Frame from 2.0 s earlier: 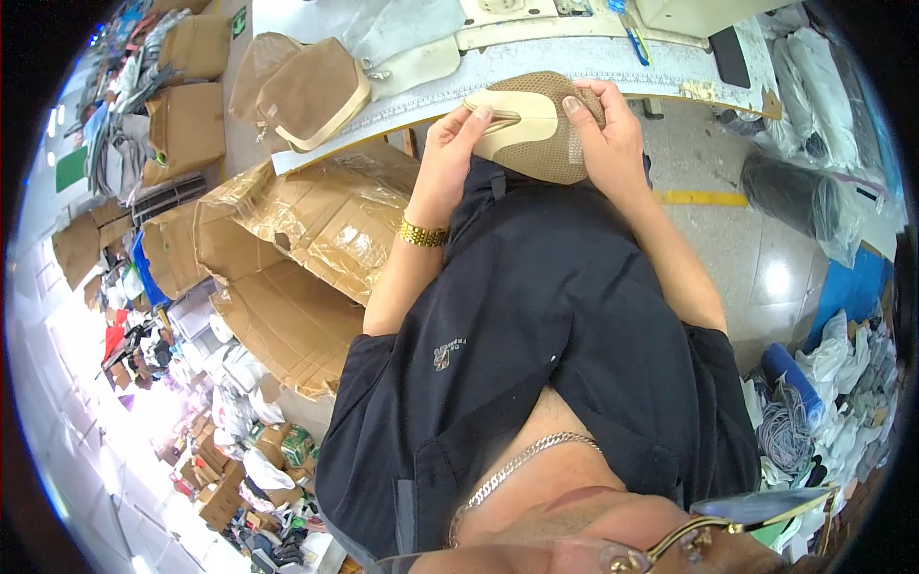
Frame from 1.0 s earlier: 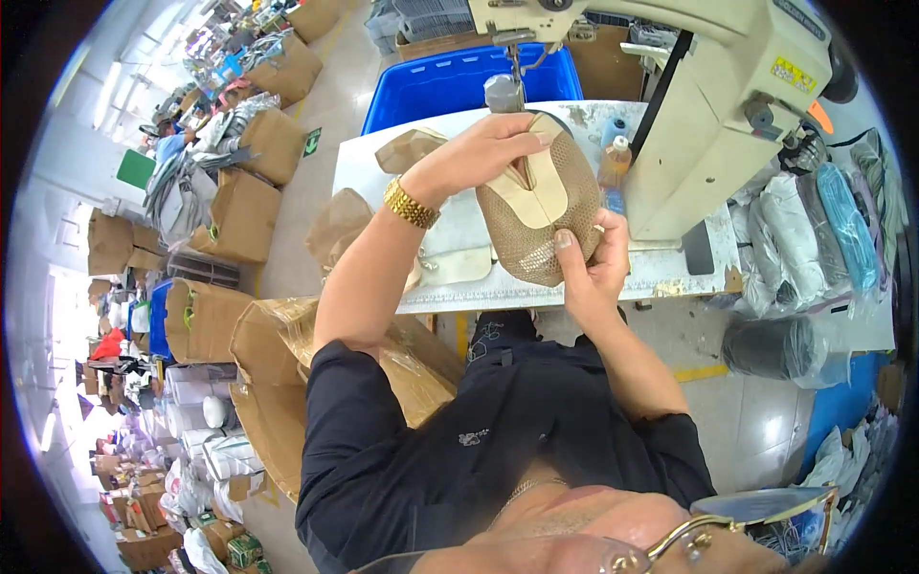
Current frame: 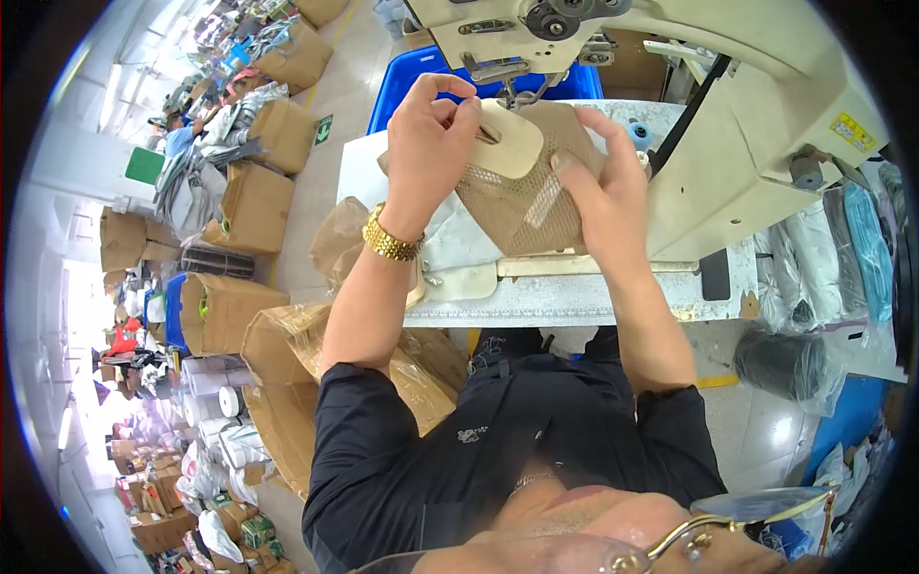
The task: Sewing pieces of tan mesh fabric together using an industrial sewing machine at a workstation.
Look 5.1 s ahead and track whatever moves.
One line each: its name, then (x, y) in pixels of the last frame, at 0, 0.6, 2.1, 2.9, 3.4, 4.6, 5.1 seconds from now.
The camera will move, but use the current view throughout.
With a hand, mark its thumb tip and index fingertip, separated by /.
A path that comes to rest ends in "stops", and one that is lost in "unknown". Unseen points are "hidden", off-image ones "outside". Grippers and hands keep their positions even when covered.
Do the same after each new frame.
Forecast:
tan mesh pouch with cream trim: (528, 172) (533, 147) (536, 156) (535, 154) (525, 153) (536, 147) (538, 139)
left hand: (481, 103)/(465, 97) (499, 120)/(488, 112) (508, 117)/(509, 104) (500, 108)/(501, 96) (499, 106)/(490, 102) stops
right hand: (559, 159)/(574, 116) (554, 115)/(551, 81) (555, 125)/(547, 114) (552, 112)/(540, 101) (555, 118)/(541, 99) (559, 94)/(542, 77) (561, 81)/(544, 80)

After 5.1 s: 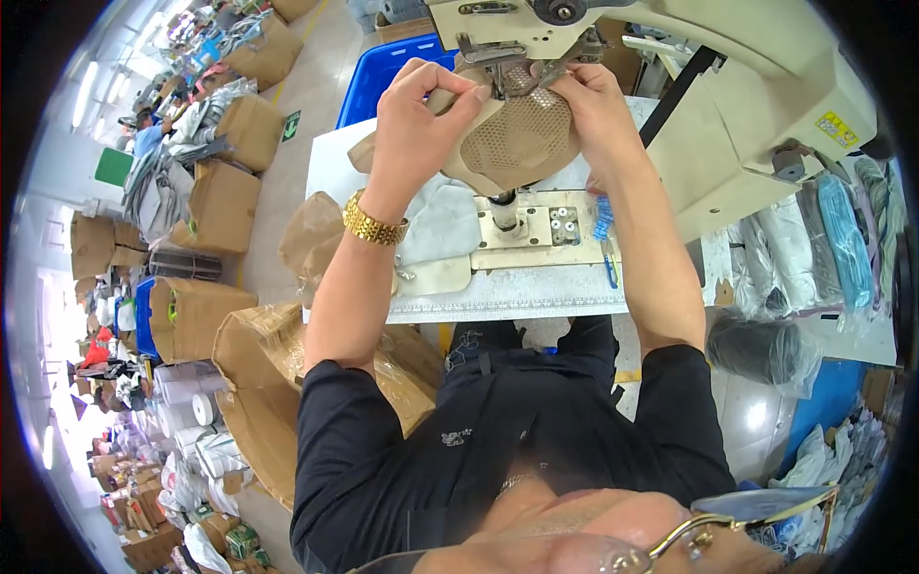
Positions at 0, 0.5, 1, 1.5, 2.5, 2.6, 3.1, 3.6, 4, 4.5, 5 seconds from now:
tan mesh pouch with cream trim: (517, 129) (510, 123) (499, 119) (497, 121) (522, 125) (526, 122) (526, 117) (530, 115) (530, 112) (538, 118) (553, 132)
left hand: (483, 96)/(466, 93) (478, 102)/(462, 107) (460, 142)/(458, 116) (468, 138)/(484, 126) (474, 146)/(484, 132) (473, 145)/(484, 131) (477, 134)/(484, 116) (480, 139)/(485, 125) stops
right hand: (541, 71)/(524, 70) (547, 63)/(528, 53) (586, 158)/(577, 142) (528, 154)/(524, 149) (567, 167)/(538, 141) (565, 167)/(536, 141) (570, 159)/(540, 139) (567, 153)/(535, 135) (563, 150)/(531, 132) (587, 152)/(553, 131) (580, 193)/(551, 160)

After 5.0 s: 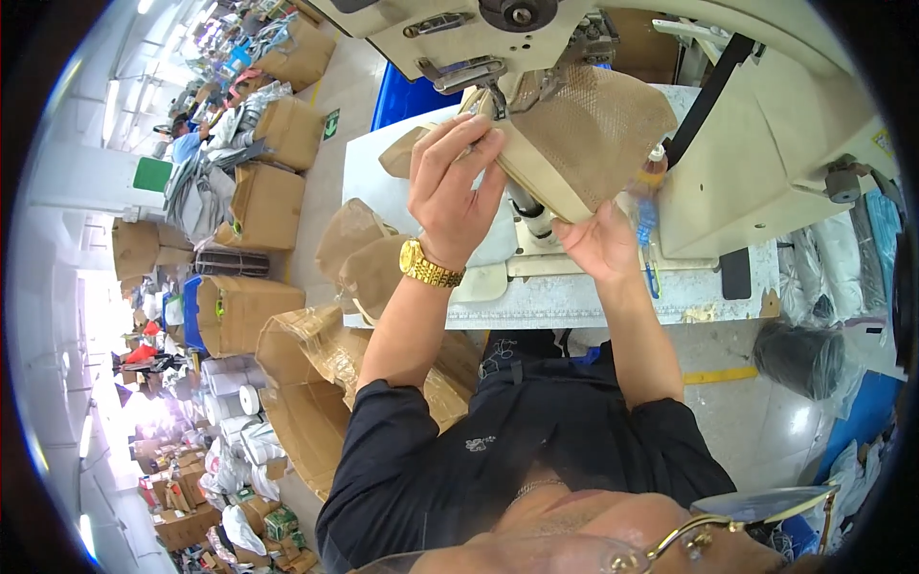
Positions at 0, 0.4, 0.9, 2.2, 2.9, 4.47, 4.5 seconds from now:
tan mesh pouch with cream trim: (577, 139) (581, 152) (587, 164) (588, 160) (588, 179) (588, 151) (588, 151)
right hand: (611, 204)/(580, 167) (591, 234)/(572, 189) (573, 259)/(553, 213) (620, 273)/(586, 245) (624, 247)/(640, 218) (628, 175)/(639, 142) (627, 174)/(639, 140)

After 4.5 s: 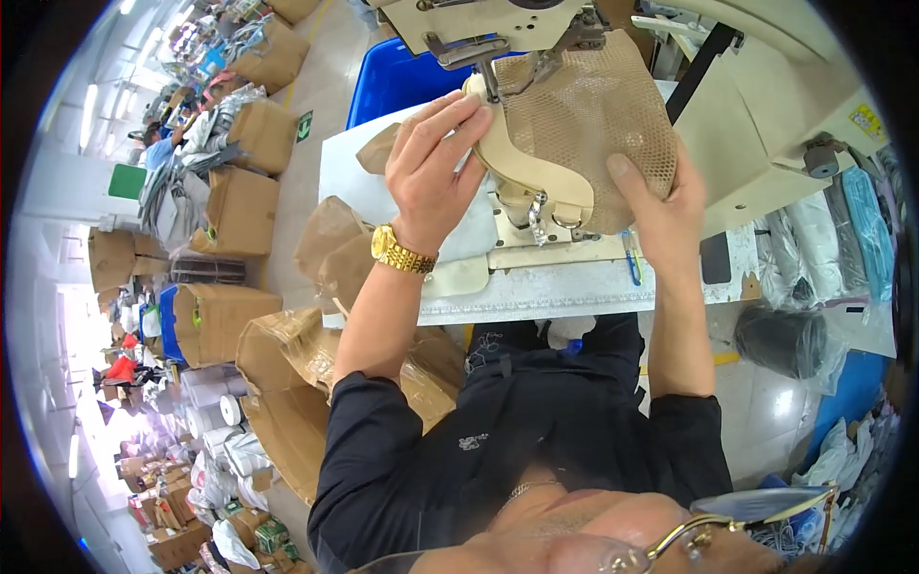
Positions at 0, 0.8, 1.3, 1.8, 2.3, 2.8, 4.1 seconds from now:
tan mesh pouch with cream trim: (574, 136) (577, 137) (566, 157) (529, 179) (505, 188) (494, 180) (483, 177)
left hand: (480, 136)/(489, 113) (489, 132)/(497, 116) (509, 168)/(492, 137) (489, 152)/(466, 122) (484, 140)/(466, 110) (481, 136)/(470, 97) (471, 102)/(461, 80)
right hand: (614, 158)/(624, 126) (607, 167)/(611, 152) (585, 189)/(592, 151) (533, 211)/(552, 132) (529, 196)/(539, 132) (508, 164)/(525, 99) (508, 167)/(513, 133)

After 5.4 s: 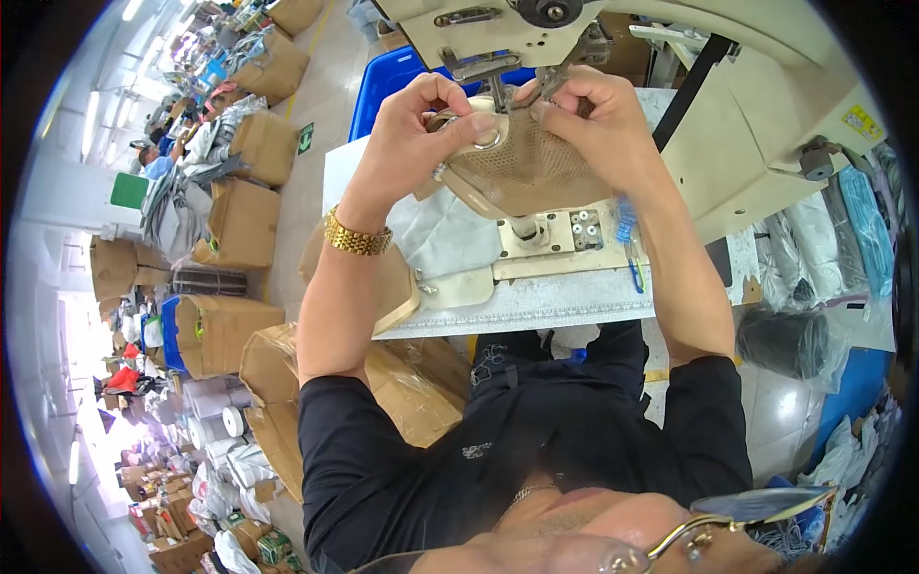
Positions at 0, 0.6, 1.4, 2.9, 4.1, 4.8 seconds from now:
tan mesh pouch with cream trim: (520, 161) (521, 153) (507, 146) (510, 121) (535, 126) (544, 115)
left hand: (488, 123)/(464, 117) (485, 116)/(460, 111) (480, 120)/(479, 98) (481, 115)/(457, 120) (485, 156)/(494, 141) (487, 157)/(498, 139)
right hand: (535, 113)/(569, 122) (561, 128)/(572, 96) (530, 157)/(532, 137) (562, 168)/(559, 138) unknown

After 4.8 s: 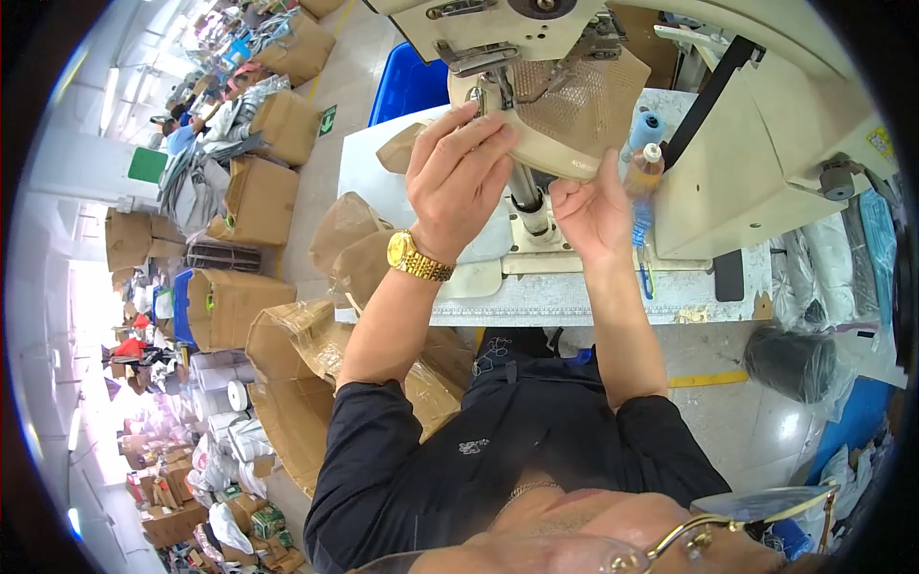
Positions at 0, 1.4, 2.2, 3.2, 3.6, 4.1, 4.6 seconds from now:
tan mesh pouch with cream trim: (560, 112) (587, 137) (591, 157) (594, 176) (598, 174) (597, 164) (596, 163)
left hand: (500, 150)/(510, 133) (490, 139)/(495, 119) (484, 139)/(494, 116) (489, 140)/(500, 120) (498, 144)/(507, 122) (497, 136)/(504, 115) (497, 137)/(506, 117)
right hand: (616, 153)/(592, 136) (589, 208)/(559, 174) (548, 238)/(525, 201) (605, 257)/(626, 217) (616, 252)/(620, 225) (613, 239)/(621, 209) (610, 232)/(615, 204)

